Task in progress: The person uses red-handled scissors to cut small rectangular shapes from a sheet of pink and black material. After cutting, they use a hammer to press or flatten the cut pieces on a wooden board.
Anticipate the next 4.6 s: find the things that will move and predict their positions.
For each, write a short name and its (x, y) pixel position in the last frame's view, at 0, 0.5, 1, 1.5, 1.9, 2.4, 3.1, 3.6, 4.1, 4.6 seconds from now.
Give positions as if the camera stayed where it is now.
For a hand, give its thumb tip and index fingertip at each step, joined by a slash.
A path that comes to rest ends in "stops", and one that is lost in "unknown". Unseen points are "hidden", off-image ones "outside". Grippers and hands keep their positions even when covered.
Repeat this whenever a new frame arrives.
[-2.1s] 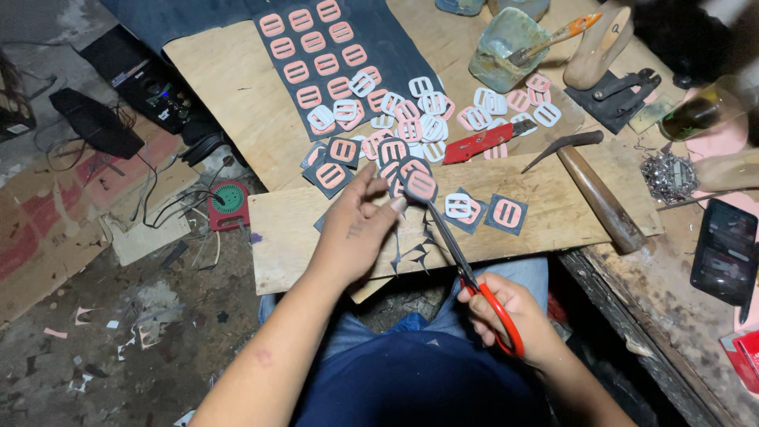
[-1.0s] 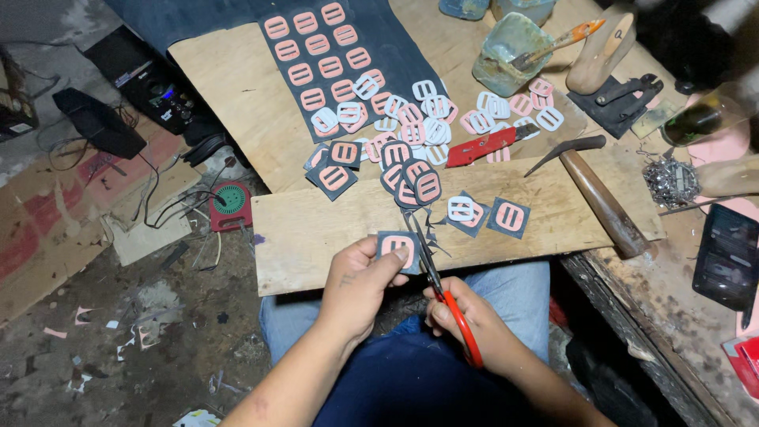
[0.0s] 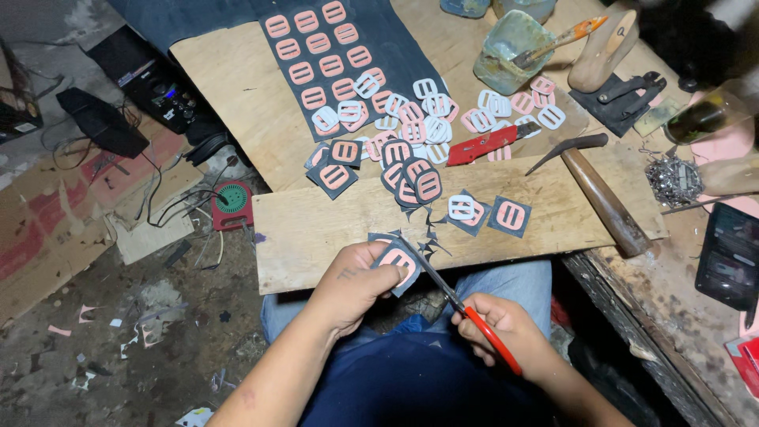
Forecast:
red-handled scissors: (461, 307) (449, 300) (457, 307) (452, 300) (445, 301) (453, 311) (445, 305) (461, 311) (476, 292) (459, 291)
pink buckle on black backing: (396, 268) (407, 277) (402, 273) (405, 272) (403, 274) (391, 271) (401, 279) (397, 276) (422, 194) (422, 194)
pink buckle on black backing: (381, 240) (381, 240) (381, 240) (381, 240) (381, 240) (381, 240) (381, 240) (381, 240) (380, 251) (379, 262)
left hand: (404, 270)/(411, 269) (413, 279)/(416, 266) (401, 277)/(415, 269) (407, 274)/(416, 263) (405, 276)/(417, 271) (395, 275)/(406, 267) (403, 281)/(416, 272) (397, 278)/(410, 270) (394, 226)/(386, 198) (389, 267)/(380, 250)
right hand: (460, 324)/(457, 324) (441, 319)/(434, 305) (455, 324)/(451, 322) (447, 320)/(440, 311) (442, 320)/(434, 310) (451, 330)/(450, 328) (441, 324)/(433, 314) (460, 332)/(459, 328) (476, 311)/(467, 312) (454, 314)/(450, 308)

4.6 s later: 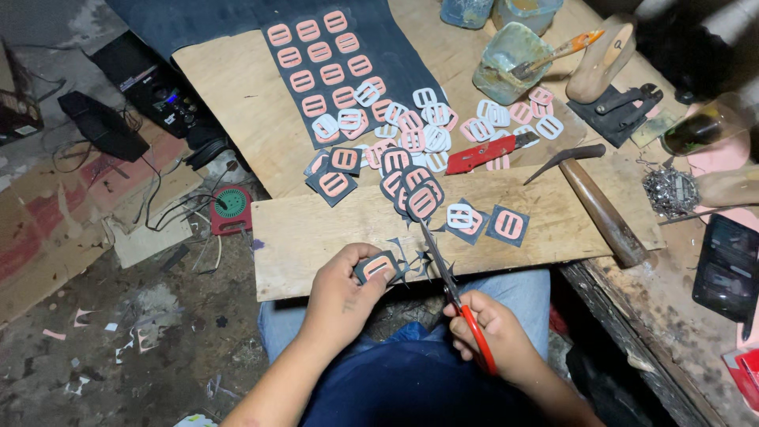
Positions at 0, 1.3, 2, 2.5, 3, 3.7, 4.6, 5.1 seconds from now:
red-handled scissors: (457, 299) (452, 315) (442, 306) (443, 306) (442, 307) (446, 311) (442, 308) (449, 312)
pink buckle on black backing: (377, 269) (394, 270) (402, 279) (403, 279) (407, 284) (399, 278) (402, 284) (396, 276)
left hand: (387, 274)/(378, 257) (401, 273)/(392, 250) (405, 276)/(396, 258) (406, 277)/(398, 258) (410, 285)/(404, 264) (400, 275)/(393, 257) (408, 284)/(396, 252) (400, 275)/(386, 248)
right hand: (452, 322)/(448, 316) (450, 334)/(443, 327) (438, 324)/(430, 313) (437, 327)/(430, 309) (436, 329)/(432, 313) (441, 331)/(435, 322) (436, 332)/(430, 317) (449, 329)/(439, 327)

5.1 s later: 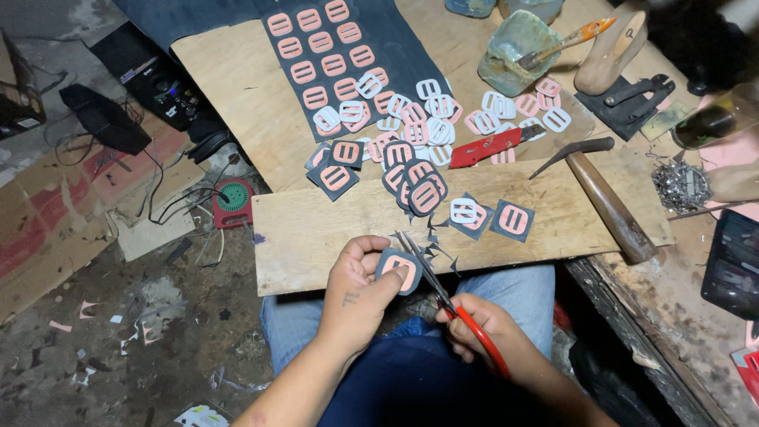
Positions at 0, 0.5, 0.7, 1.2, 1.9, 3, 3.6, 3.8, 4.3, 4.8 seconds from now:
red-handled scissors: (452, 307) (449, 307) (451, 306) (446, 305) (446, 309) (464, 306) (488, 296) (485, 294) (485, 298) (498, 293)
pink buckle on black backing: (398, 272) (401, 275) (397, 269) (406, 281) (402, 280) (414, 198) stops
white buckle cutout: (464, 210) (464, 210) (464, 210) (464, 210) (464, 210) (464, 210) (469, 215) (470, 201) (471, 156) (476, 164)
left hand: (402, 271)/(388, 244) (402, 275)/(390, 245) (397, 270)/(384, 243) (402, 283)/(395, 250) (399, 279)/(390, 250) (377, 225)/(375, 208) (452, 229)/(467, 199) (453, 230)/(464, 206) (460, 164)/(458, 138) (459, 235)/(474, 205)
right hand: (451, 324)/(442, 323) (445, 326)/(437, 320) (449, 326)/(445, 326) (447, 321)/(432, 318) (441, 327)/(434, 320) (460, 319)/(450, 318) (486, 308)/(466, 303) (483, 308)/(463, 303) (478, 309)/(461, 306) (492, 307)/(474, 301)

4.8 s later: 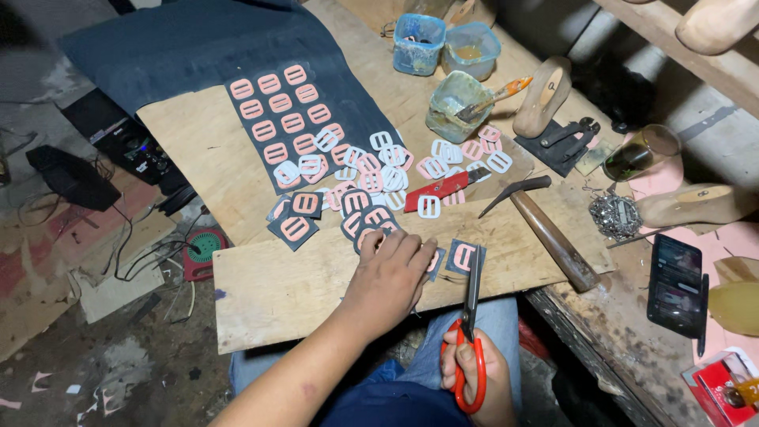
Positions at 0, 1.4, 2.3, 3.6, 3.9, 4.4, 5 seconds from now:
red-handled scissors: (467, 329) (443, 306) (408, 340) (421, 349) (417, 348) (419, 350) (425, 351)
pink buckle on black backing: (433, 261) (383, 339) (359, 307) (351, 320) (364, 324) (361, 325) (357, 325)
left hand: (421, 274)/(433, 244) (364, 321)/(375, 328) (358, 302)/(354, 296) (358, 319)/(349, 292) (370, 321)/(355, 290) (365, 322)/(353, 290) (359, 321)/(352, 290)
right hand: (462, 343)/(446, 338) (411, 344)/(418, 314) (403, 359)/(390, 342) (419, 371)/(410, 359) (411, 373)/(404, 352) (416, 372)/(406, 361) (429, 375)/(422, 371)

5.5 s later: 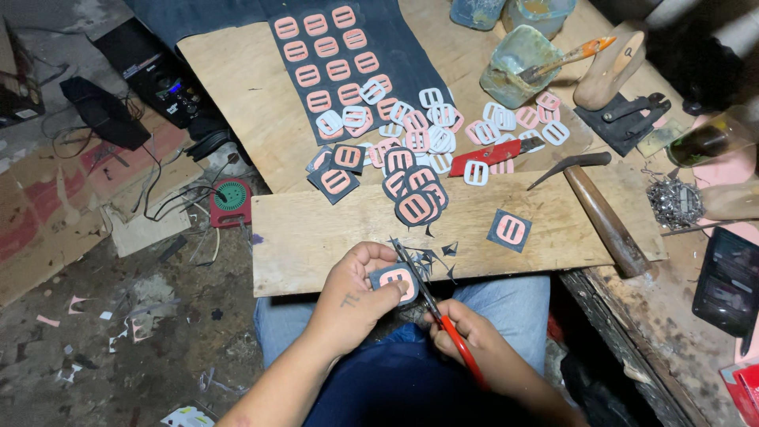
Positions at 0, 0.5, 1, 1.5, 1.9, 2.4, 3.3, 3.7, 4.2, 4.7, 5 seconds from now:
red-handled scissors: (438, 314) (447, 317) (447, 316) (443, 318) (453, 327) (442, 325) (459, 331) (473, 307) (498, 179) (516, 188) (516, 188)
pink buckle on black backing: (395, 285) (393, 281) (389, 279) (397, 290) (390, 294) (392, 277) (393, 293) (402, 270) (356, 230) (360, 221) (366, 227)
left hand: (403, 286)/(397, 259) (393, 283)/(386, 253) (393, 283)/(398, 269) (402, 293)/(410, 282) (393, 296)/(407, 292) (392, 282)/(401, 269) (392, 296)/(405, 292) (401, 275)/(410, 259) (359, 235)/(356, 219) (363, 226)/(357, 214) (371, 230)/(368, 219)
right hand: (434, 339)/(427, 323) (448, 337)/(438, 334) (443, 337)/(434, 327) (442, 338)/(430, 329) (455, 348)/(449, 342) (441, 348)/(427, 331) (464, 351)/(454, 349) (464, 327)/(458, 323) (507, 206)/(524, 185) (432, 182)/(437, 168) (317, 188)/(314, 179)

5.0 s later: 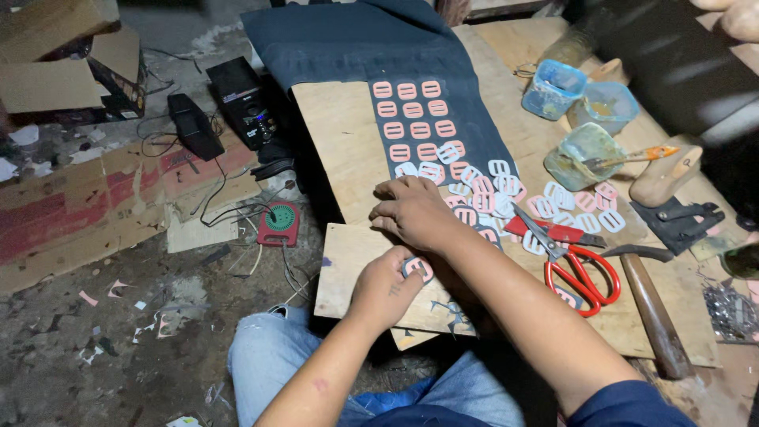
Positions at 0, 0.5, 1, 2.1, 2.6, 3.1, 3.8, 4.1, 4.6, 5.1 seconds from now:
wooden-handled hammer: (649, 299) (649, 299) (643, 295) (448, 300) (407, 278) (399, 192) (364, 191) (369, 201) (357, 182) (363, 175)
pink buckle on black backing: (416, 270) (415, 268) (335, 238) (354, 255) stops
left hand: (421, 274)/(419, 263) (421, 271)/(418, 267) (338, 238)/(340, 224) (355, 259)/(350, 253) (361, 257)/(359, 251) (360, 250)/(364, 247) (357, 241)/(355, 238) (351, 244)/(347, 238) stops
right hand: (378, 225)/(376, 216) (482, 239)/(489, 212) (636, 315)/(667, 294) (485, 330)/(495, 296) (394, 304)/(407, 286) (388, 240)/(409, 216) (374, 240)/(388, 218) (378, 249)/(391, 229) (371, 235)/(386, 216) (373, 231)/(384, 213)

